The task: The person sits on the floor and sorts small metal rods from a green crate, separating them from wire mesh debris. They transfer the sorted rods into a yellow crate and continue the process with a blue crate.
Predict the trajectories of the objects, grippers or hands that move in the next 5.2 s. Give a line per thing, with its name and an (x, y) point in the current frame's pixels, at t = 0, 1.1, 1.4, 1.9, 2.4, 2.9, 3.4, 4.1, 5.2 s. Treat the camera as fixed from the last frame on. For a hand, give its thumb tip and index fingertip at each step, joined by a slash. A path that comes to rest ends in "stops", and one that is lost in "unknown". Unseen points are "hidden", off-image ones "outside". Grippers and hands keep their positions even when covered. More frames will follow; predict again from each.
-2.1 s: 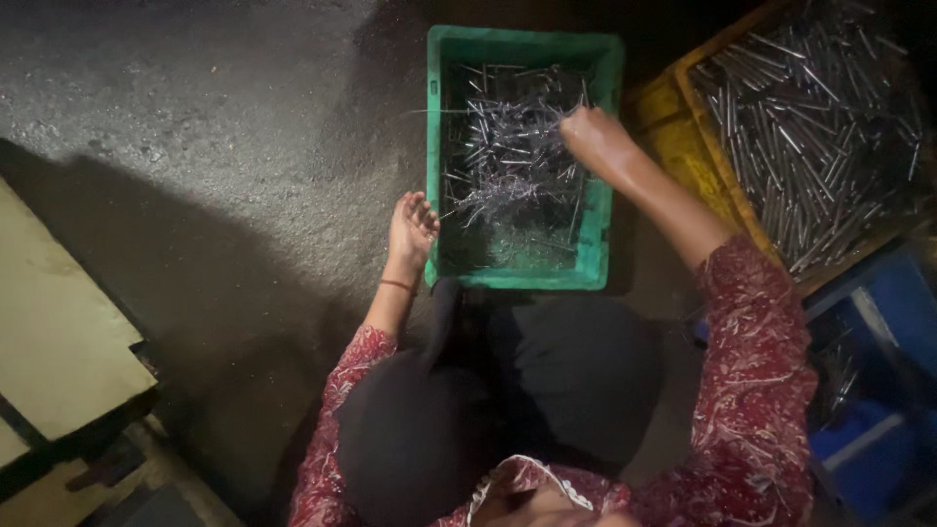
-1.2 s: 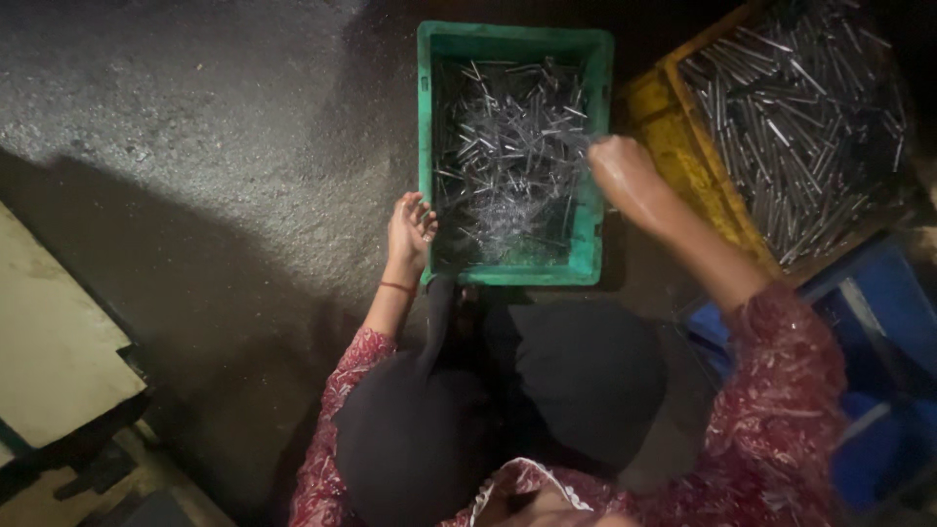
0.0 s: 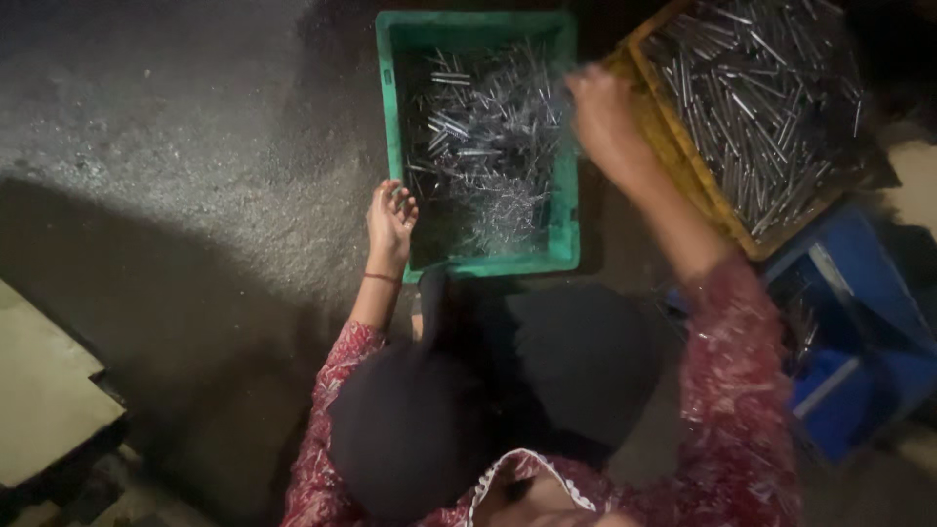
tangle of wire debris: (512, 154) (488, 161) (490, 155) (502, 145) (582, 131) (682, 65) (686, 177) (646, 187) (646, 187)
left hand: (382, 184)/(396, 182) (385, 189)/(396, 188) (380, 187)/(390, 185) (366, 185)/(374, 184) (396, 156)/(405, 156) (396, 166)/(404, 166) (389, 174)/(398, 173) (382, 176)/(392, 178) (398, 137)/(350, 115)
right hand: (594, 103)/(571, 82) (539, 169)/(485, 142) (542, 173)/(499, 150) (568, 142)/(533, 139) (609, 123)/(572, 93) (724, 73)/(708, 13) (711, 163)/(690, 117) (621, 221)/(630, 146) (537, 101)/(572, 64)

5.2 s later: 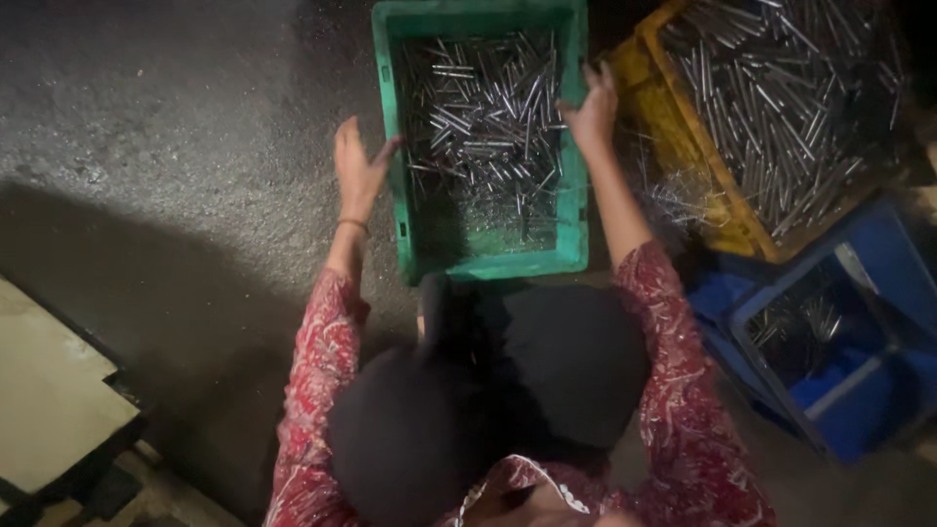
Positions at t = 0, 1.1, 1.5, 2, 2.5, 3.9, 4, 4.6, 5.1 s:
green plastic crate: (483, 139) (489, 151) (480, 156) (469, 155) (471, 143) (474, 129) stops
left hand: (401, 130)/(351, 107) (399, 128)/(375, 115) (393, 127)/(372, 131) (392, 153)/(342, 137) (414, 242)/(386, 244) (396, 103)/(405, 97) (411, 129)/(401, 98) (414, 147)/(426, 135) (441, 147)/(457, 156)
right hand: (546, 88)/(583, 48) (588, 98)/(632, 93) (566, 91)/(579, 106) (529, 135)/(566, 100) (550, 239)/(556, 226) (474, 96)/(466, 83) (469, 110)/(463, 85) (464, 138)/(477, 127) (490, 158)/(494, 157)

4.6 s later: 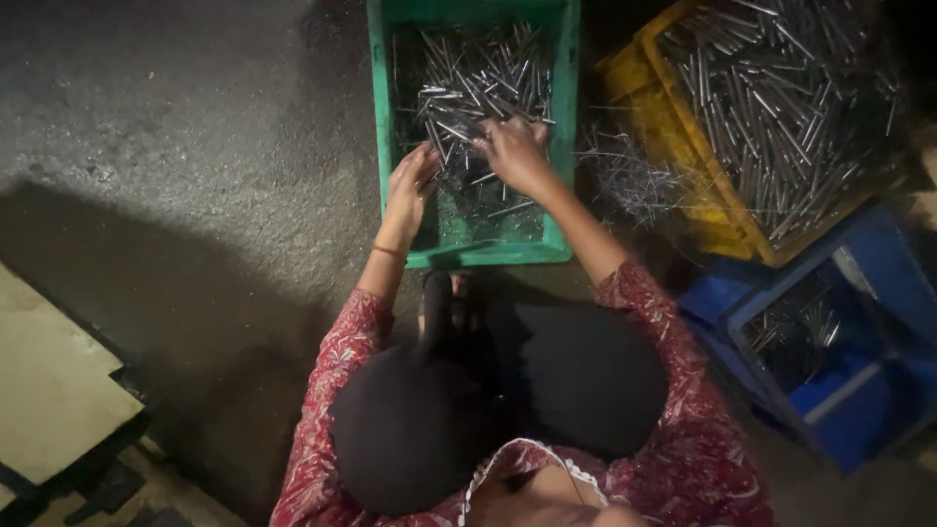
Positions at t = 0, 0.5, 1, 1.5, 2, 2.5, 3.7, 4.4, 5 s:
large bundle of metal rods: hidden hidden (471, 163) (435, 191) (431, 197) (392, 209) (406, 221) (403, 217) (389, 227)
left hand: (418, 150)/(430, 138) (444, 150)/(460, 159) (457, 142)/(478, 135) (461, 161)/(462, 138) (405, 147)/(440, 159) (357, 175)/(385, 187) (405, 191)/(414, 185) (401, 187)/(410, 180) (387, 194)/(400, 193)
right hand: (467, 141)/(480, 130) (492, 161)/(496, 160) (477, 145)/(466, 148) (528, 119)/(520, 122) (447, 153)/(435, 146) (424, 174)/(429, 169) (442, 151)/(437, 146) (428, 159)/(436, 152) (435, 115)/(414, 83)

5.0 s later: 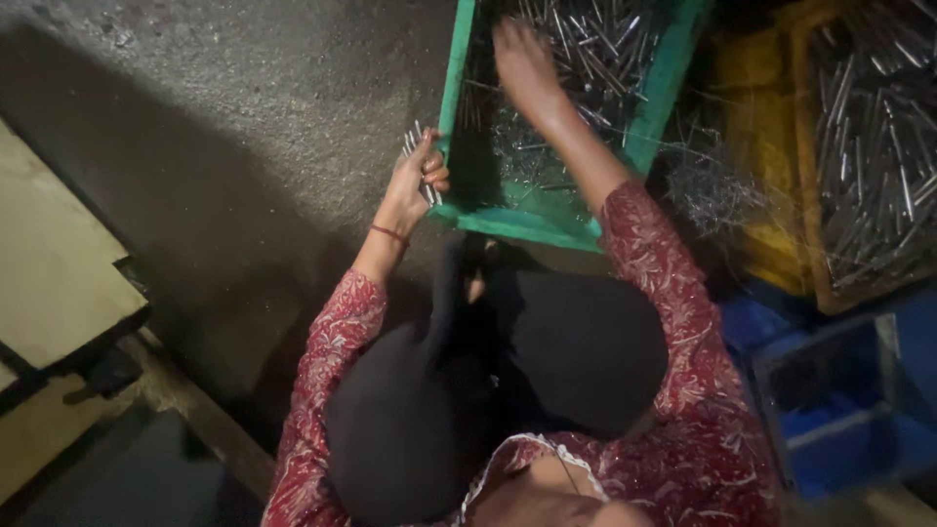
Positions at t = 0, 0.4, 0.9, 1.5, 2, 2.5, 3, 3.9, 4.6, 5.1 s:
large bundle of metal rods: (423, 164) (417, 168) (444, 163) (427, 177) (436, 174) (434, 177) (446, 169) (435, 176) (450, 169) (454, 168)
left hand: (429, 127)/(442, 129) (427, 131)/(436, 134) (424, 137)/(459, 130) (427, 139)/(429, 148) (432, 141)/(442, 146) (440, 141)/(438, 153) (433, 142)/(449, 144) (447, 160)/(446, 152) (464, 150)/(468, 147) (473, 154)/(468, 141)
right hand: (502, 48)/(489, 3) (511, 71)/(530, 74) (459, 151)/(467, 143) (501, 101)/(502, 82) (499, 119)/(505, 129) unknown

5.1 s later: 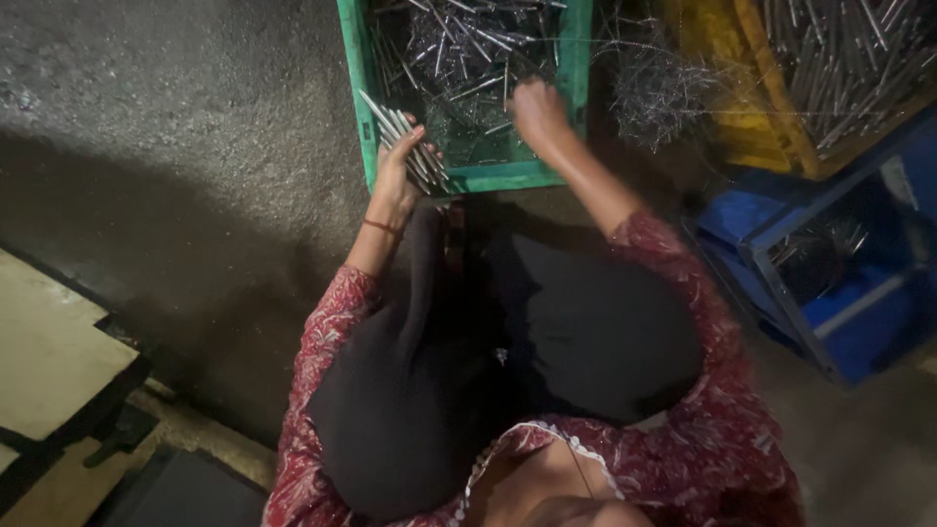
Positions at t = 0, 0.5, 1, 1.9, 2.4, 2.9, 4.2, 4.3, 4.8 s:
large bundle of metal rods: (408, 143) (409, 148) (411, 144) (409, 147) (403, 151) (406, 153) (406, 161) (402, 161) (422, 104)
few metal rods: hidden hidden hidden hidden hidden hidden (514, 88) (516, 93) (557, 155)
left hand: (422, 124)/(414, 112) (422, 131)/(412, 119) (425, 125)/(415, 114) (418, 127)/(410, 119) (411, 130)/(404, 121) (414, 131)/(407, 122) (412, 134)/(407, 125) (409, 134)/(404, 126) (448, 116)/(444, 106)
right hand: (509, 93)/(521, 94) (503, 98)/(514, 87) (510, 98)/(517, 82) (502, 105)/(506, 89) (530, 66)/(523, 42) (494, 143)/(495, 118) (520, 76)/(523, 71) (518, 87)/(520, 84) (550, 148)/(562, 157)

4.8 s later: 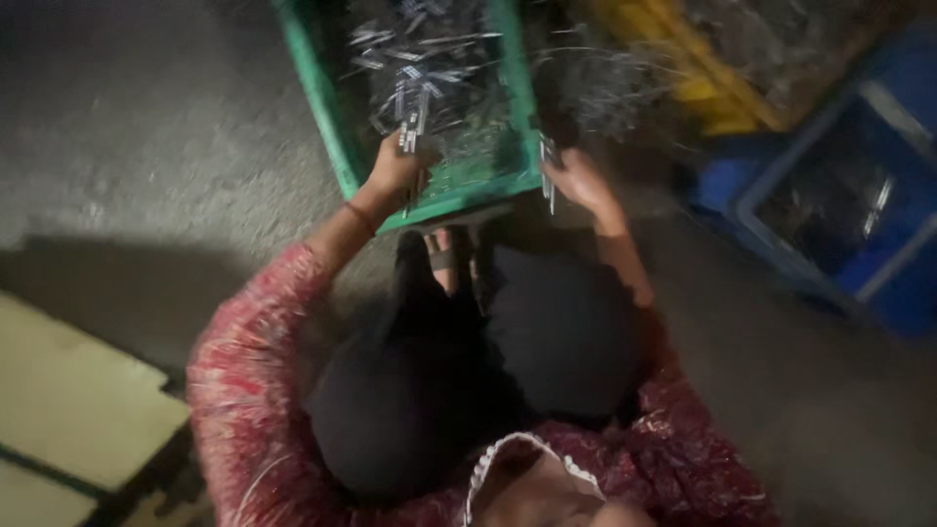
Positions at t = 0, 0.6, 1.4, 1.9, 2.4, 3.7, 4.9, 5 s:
large bundle of metal rods: (411, 149) (795, 191) hidden hidden hidden hidden hidden hidden
few metal rods: (549, 168) (869, 212) hidden hidden hidden hidden hidden hidden
small bundle of metal rods: hidden hidden hidden (396, 137) (359, 156) (385, 172) (456, 191) (468, 191)
left hand: (437, 155)/(432, 147) (785, 168)/(781, 123) (388, 137)/(398, 135) (361, 128)/(390, 124) (349, 140)/(358, 137) (387, 153)/(385, 139) (466, 192)/(460, 184) (469, 205)/(466, 197)
right hand: (540, 164)/(555, 170) (790, 254)/(802, 240) (463, 23)/(460, 26) (420, 107)/(441, 97) unknown

